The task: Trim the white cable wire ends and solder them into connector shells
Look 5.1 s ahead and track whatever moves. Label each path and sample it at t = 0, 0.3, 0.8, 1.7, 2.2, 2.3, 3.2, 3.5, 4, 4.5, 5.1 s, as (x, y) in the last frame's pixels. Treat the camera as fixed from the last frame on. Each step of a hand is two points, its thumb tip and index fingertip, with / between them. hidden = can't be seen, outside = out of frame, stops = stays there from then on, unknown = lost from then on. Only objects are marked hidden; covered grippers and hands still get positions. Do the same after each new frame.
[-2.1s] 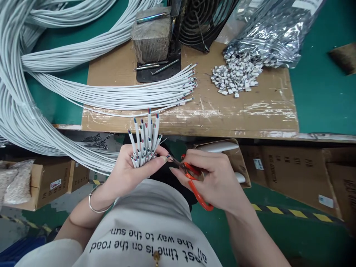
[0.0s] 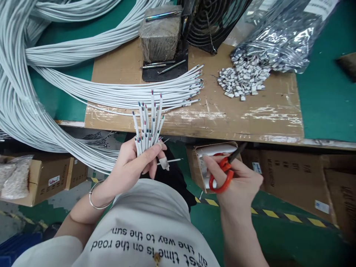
bunch of white cables: (148, 138) (149, 143) (151, 143) (152, 147) (152, 147) (151, 148) (145, 146) (146, 147) (148, 146) (149, 147) (152, 143)
orange-handled scissors: (225, 165) (226, 163) (197, 160) (189, 172) (188, 172) (188, 172) (215, 167) (187, 171) (187, 169) (187, 169) (221, 159)
left hand: (165, 143)/(162, 152) (169, 151)/(160, 154) (175, 160)/(162, 159) (174, 155)/(168, 157) (171, 156)/(167, 158) (171, 157)/(167, 158) (168, 155)/(165, 158) (169, 155)/(167, 158) (171, 155)/(169, 158) (171, 156)/(167, 158) (173, 151)/(173, 156)
right hand: (202, 156)/(206, 162) (199, 152)/(198, 155) (172, 155)/(168, 152) (176, 163)/(198, 183) (179, 163)/(199, 183) (178, 163)/(198, 183) (204, 149)/(209, 169) (174, 164)/(188, 176) (179, 162)/(194, 177) (183, 162)/(200, 181) (199, 146)/(202, 163)

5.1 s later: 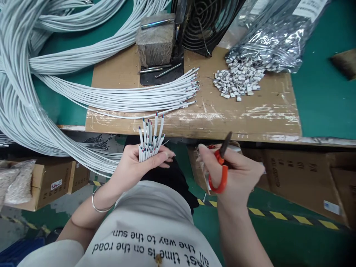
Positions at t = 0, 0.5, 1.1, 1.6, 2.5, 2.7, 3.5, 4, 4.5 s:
bunch of white cables: (150, 145) (155, 147) (153, 147) (152, 148) (153, 151) stops
orange-handled scissors: (219, 159) (198, 149) (195, 151) (205, 173) (192, 178) (192, 178) (200, 179) (184, 176) (184, 177)
left hand: (171, 152)/(171, 157) (174, 158)/(170, 161) (171, 156)/(166, 158) (172, 154)/(174, 155) (176, 160)/(174, 165) (177, 161)/(174, 166) (177, 159)/(174, 166) (174, 158)/(169, 163) (173, 161)/(170, 165)
right hand: (197, 147)/(201, 164) (170, 148)/(172, 142) (168, 152)/(171, 153) (180, 164)/(195, 176) (177, 168)/(205, 184) (178, 170)/(205, 185) (183, 163)/(207, 184) (170, 171)/(189, 178) (172, 170)/(191, 178)

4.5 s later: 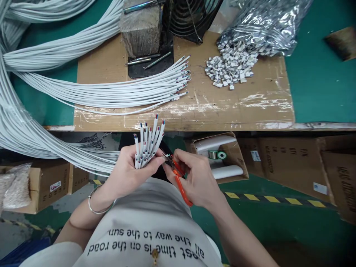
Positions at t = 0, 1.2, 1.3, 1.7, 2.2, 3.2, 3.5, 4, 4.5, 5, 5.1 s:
bunch of white cables: (147, 149) (144, 146) (146, 147) (141, 140) (113, 150) (135, 137) (138, 138) (140, 140) (142, 141) stops
orange-handled scissors: (177, 171) (177, 168) (177, 169) (175, 170) (180, 166) (192, 154) (185, 153) (186, 155) (188, 158) (186, 158) (188, 162)
left hand: (165, 157)/(163, 161) (165, 156)/(162, 158) (164, 155)/(163, 158) (165, 160)/(159, 168) (148, 160)/(145, 168) (157, 146)/(156, 154) (158, 148)/(149, 159) (159, 154)/(156, 161) (160, 155)/(155, 163) (162, 160)/(155, 165) (162, 161)/(155, 167)

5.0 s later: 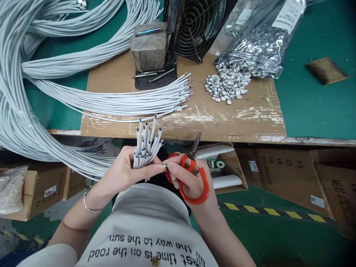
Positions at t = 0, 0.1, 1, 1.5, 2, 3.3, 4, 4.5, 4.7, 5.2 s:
bunch of white cables: (146, 150) (147, 151) (148, 149) (145, 148) (142, 145) (140, 147) (129, 147) (131, 149) stops
orange-handled scissors: (189, 166) (191, 170) (190, 166) (178, 178) (187, 175) (177, 171) (176, 173) (172, 171) stops
left hand: (167, 168)/(159, 172) (166, 168)/(159, 174) (167, 161)/(159, 166) (164, 153)/(155, 161) (162, 151)/(162, 158) (161, 153)/(162, 159) (154, 150)/(156, 158) (156, 152)/(159, 159) (158, 152)/(159, 160) (159, 153)/(159, 162)
right hand: (165, 164)/(164, 177) (165, 166)/(164, 172) (166, 161)/(163, 158) (164, 160)/(159, 160) (170, 165)/(188, 179) (171, 160)/(181, 179) (161, 160)/(173, 171) (162, 162)/(174, 177) (163, 163)/(173, 178) (165, 165)/(174, 180)

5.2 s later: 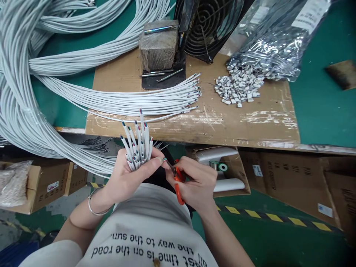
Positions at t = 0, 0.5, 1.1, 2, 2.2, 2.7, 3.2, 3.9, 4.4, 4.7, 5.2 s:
orange-handled scissors: (177, 175) (172, 175) (178, 174) (176, 175) (175, 175) (176, 175) (218, 169) (178, 176) (178, 176) (175, 177) (181, 176)
left hand: (166, 156)/(165, 164) (165, 158)/(166, 165) (165, 155)/(165, 166) (165, 161)/(163, 169) (164, 162)/(163, 168) (166, 162)/(165, 169) (162, 161)/(162, 171) stops
right hand: (170, 167)/(180, 183) (167, 163)/(174, 182) (166, 164)/(179, 180) (169, 165)/(179, 181) (169, 164)/(178, 180) (169, 162)/(181, 181) (199, 150)/(199, 172) (171, 167)/(182, 185) (169, 166)/(183, 183) (172, 162)/(181, 181) (169, 165)/(183, 181)

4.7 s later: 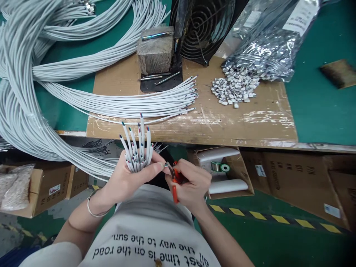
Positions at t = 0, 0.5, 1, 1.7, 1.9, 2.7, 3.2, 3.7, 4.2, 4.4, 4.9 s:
bunch of white cables: (138, 154) (136, 153) (137, 153) (137, 154) (117, 156) (145, 146) (150, 150) (145, 147) (141, 147) (143, 147) (144, 149)
orange-handled scissors: (175, 177) (181, 176) (178, 177) (175, 177) (186, 175) (252, 162) (184, 154) (185, 159) (219, 144) (198, 168) (186, 175)
left hand: (166, 162)/(164, 171) (164, 161)/(162, 172) (164, 164)/(161, 174) (167, 163)/(168, 170) (159, 163)/(161, 170) (159, 156)/(154, 157) (166, 162)/(160, 154) (160, 155)/(159, 152) (162, 155)/(162, 162) (163, 154)/(167, 160) (166, 155)/(166, 160)
right hand: (172, 163)/(181, 182) (169, 166)/(183, 181) (169, 171)/(182, 184) (167, 165)/(176, 183) unknown

